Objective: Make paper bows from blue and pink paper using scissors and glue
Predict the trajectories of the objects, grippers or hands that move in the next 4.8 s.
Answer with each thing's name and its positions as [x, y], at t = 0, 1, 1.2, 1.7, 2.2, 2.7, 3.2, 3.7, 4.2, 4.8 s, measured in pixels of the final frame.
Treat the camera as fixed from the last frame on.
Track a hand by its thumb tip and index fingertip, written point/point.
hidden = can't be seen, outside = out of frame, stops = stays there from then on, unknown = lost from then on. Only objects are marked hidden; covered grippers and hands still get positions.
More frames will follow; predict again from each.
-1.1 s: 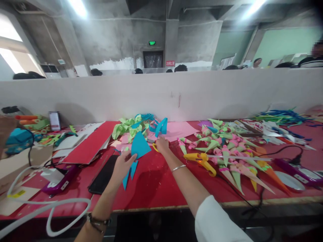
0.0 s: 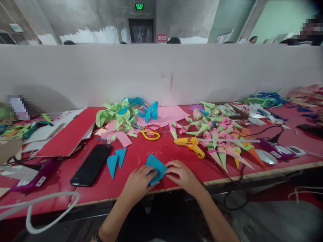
left hand: [156, 181]/[159, 173] [153, 172]/[153, 168] [153, 165]/[153, 166] [149, 172]/[155, 167] [150, 175]/[152, 174] [150, 172]/[149, 173] [150, 172]/[148, 174] [151, 171]/[147, 175] [150, 171]/[144, 175] [147, 173]/[148, 171]
right hand: [167, 174]/[163, 174] [166, 165]/[165, 168] [168, 160]/[168, 163] [166, 168]/[161, 168] [165, 173]/[163, 174] [165, 171]/[165, 173] [165, 170]/[167, 173] [171, 169]/[165, 170] [162, 170]/[163, 172] [162, 171]/[163, 172]

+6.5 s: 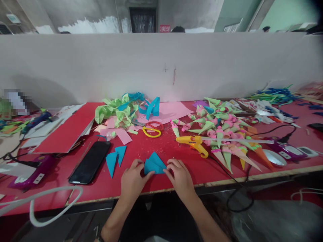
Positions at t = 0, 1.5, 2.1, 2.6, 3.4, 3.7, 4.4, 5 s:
left hand: [152, 170]/[145, 170] [147, 171]/[144, 174] [144, 181]/[153, 178] [150, 174]/[147, 176] [148, 181]/[154, 179] [150, 175]/[145, 182] [151, 174]/[145, 182] [148, 171]/[143, 178]
right hand: [166, 169]/[167, 174] [176, 171]/[169, 169] [171, 174]/[165, 176] [167, 171]/[167, 174] [168, 176]/[165, 178] [166, 173]/[167, 176] stops

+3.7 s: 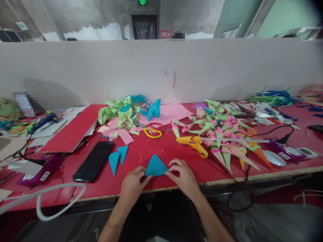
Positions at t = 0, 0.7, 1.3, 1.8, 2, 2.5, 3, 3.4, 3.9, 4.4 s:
blue fan-shaped paper piece: [156, 166] [155, 167] [155, 168] [156, 170] [155, 168] [155, 170] [155, 168] [159, 174] [159, 169] [159, 169]
left hand: [151, 174]/[146, 182] [152, 173]/[146, 181] [149, 171]/[144, 178] [149, 178]/[161, 172] [146, 183]/[158, 179] [141, 198]/[151, 184] [146, 198]/[153, 182] [150, 210]/[159, 181] [157, 194]/[155, 169] [151, 192]/[155, 167]
right hand: [167, 172]/[167, 175] [166, 173]/[168, 176] [166, 172]/[169, 176] [167, 172]/[168, 176] [167, 172]/[168, 175] [162, 175]/[168, 172] [176, 174]/[165, 168] [171, 193]/[159, 181] [158, 193]/[154, 173] [165, 198]/[158, 185]

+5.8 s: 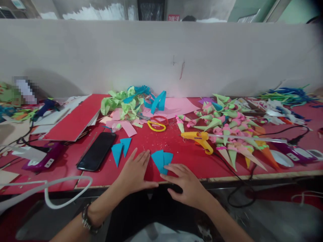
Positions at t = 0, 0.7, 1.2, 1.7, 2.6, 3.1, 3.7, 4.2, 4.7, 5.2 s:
blue fan-shaped paper piece: [162, 161] [162, 170] [160, 165] [161, 165] [161, 164] [162, 162] [161, 164] [158, 166] [159, 165] [162, 159]
left hand: [159, 183]/[152, 154] [156, 183]/[157, 171] [153, 174]/[153, 174] [153, 169]/[149, 174] [146, 172]/[154, 161] [145, 171]/[155, 161] [146, 172]/[154, 159] [142, 169]/[150, 160] [154, 180]/[162, 165] [163, 192]/[166, 166]
right hand: [169, 189]/[160, 177] [166, 184]/[161, 171] [163, 171]/[163, 172] [164, 166]/[167, 169] [163, 163]/[166, 159] [154, 180]/[150, 173] [174, 177]/[170, 167] [159, 171]/[155, 160] [165, 166]/[162, 168] [197, 155]/[194, 154]

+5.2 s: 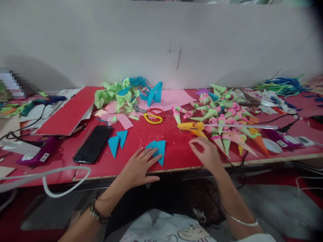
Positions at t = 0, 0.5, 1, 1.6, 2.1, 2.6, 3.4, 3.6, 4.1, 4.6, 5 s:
blue fan-shaped paper piece: [158, 150] [155, 145] stops
yellow hot glue gun: [194, 128] [195, 127] [180, 142] [177, 144] [176, 142] [175, 139] [173, 132] [173, 130] [172, 128] [180, 121] [180, 123]
left hand: [159, 180]/[162, 156] [156, 173]/[158, 152] [158, 173]/[156, 148] unknown
right hand: [192, 144]/[189, 144] [201, 136]/[200, 130] [180, 151]/[185, 140] [184, 149]/[183, 142] [185, 147]/[183, 140] [184, 144]/[181, 136] [182, 137]/[180, 131] [181, 136]/[180, 128] [180, 133]/[179, 127] [183, 127]/[183, 124] [183, 130]/[184, 126]

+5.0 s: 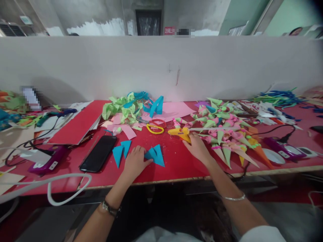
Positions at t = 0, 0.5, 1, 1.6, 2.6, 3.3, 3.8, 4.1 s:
blue fan-shaped paper piece: [155, 155] [147, 147] [161, 137] [157, 133] [154, 135] [152, 140] [153, 144] [153, 143]
left hand: [151, 158]/[146, 154] [141, 149]/[139, 148] [155, 133]/[153, 135] [149, 130]/[153, 134] [152, 136]/[152, 137] [150, 135]/[147, 139] [149, 135]/[146, 141] [149, 132]/[147, 138]
right hand: [184, 140]/[185, 136] [191, 148]/[197, 144] [166, 137]/[161, 134] [157, 135]/[155, 137] [154, 134]/[155, 134] [150, 138]/[148, 140] [151, 142]/[150, 145] [151, 141]/[151, 145]

